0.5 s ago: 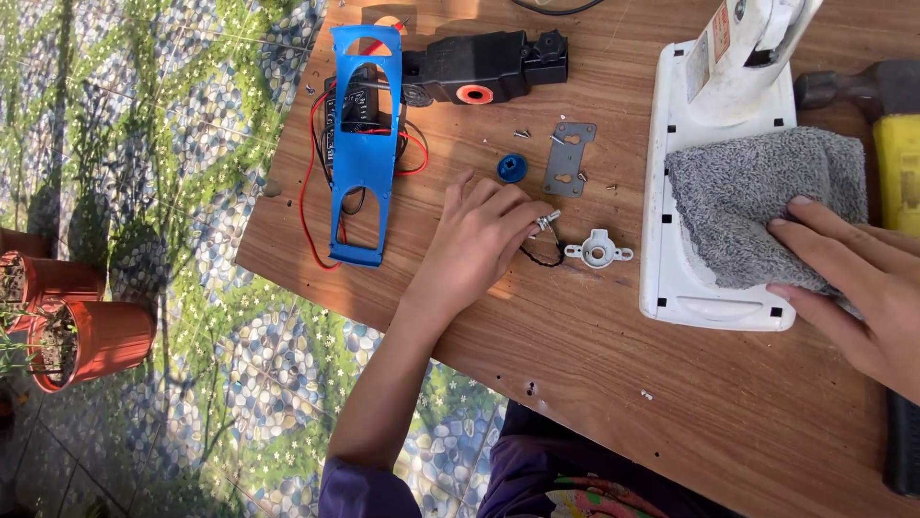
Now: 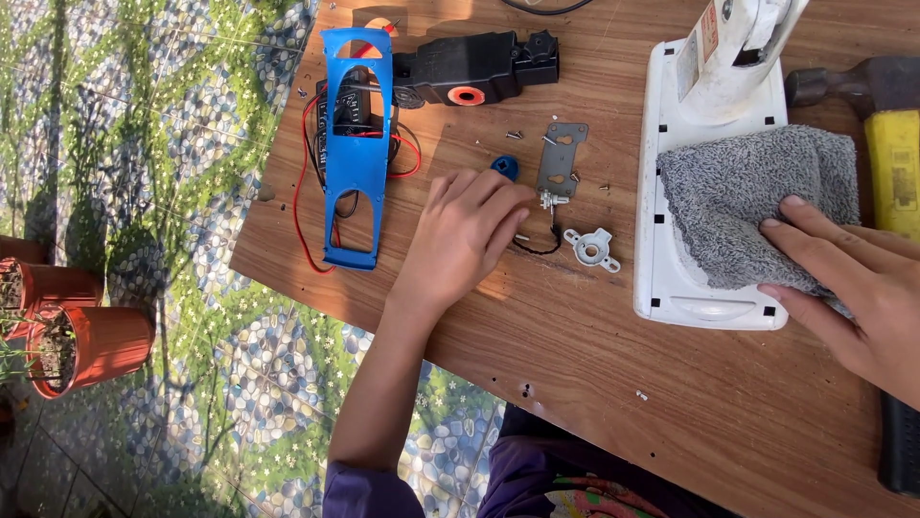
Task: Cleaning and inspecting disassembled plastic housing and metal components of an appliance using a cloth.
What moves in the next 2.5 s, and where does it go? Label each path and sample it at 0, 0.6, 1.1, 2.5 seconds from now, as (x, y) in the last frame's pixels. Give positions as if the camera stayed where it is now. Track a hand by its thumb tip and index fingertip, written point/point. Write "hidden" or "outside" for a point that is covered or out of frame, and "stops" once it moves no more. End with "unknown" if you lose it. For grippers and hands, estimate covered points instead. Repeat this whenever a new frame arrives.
left hand: (517, 208)/(527, 201) (425, 194)/(433, 184) (462, 372)/(441, 341) (586, 459)/(580, 405)
right hand: (767, 290)/(769, 223) (768, 291)/(770, 225) (759, 302)/(775, 231) (450, 448)/(453, 447)

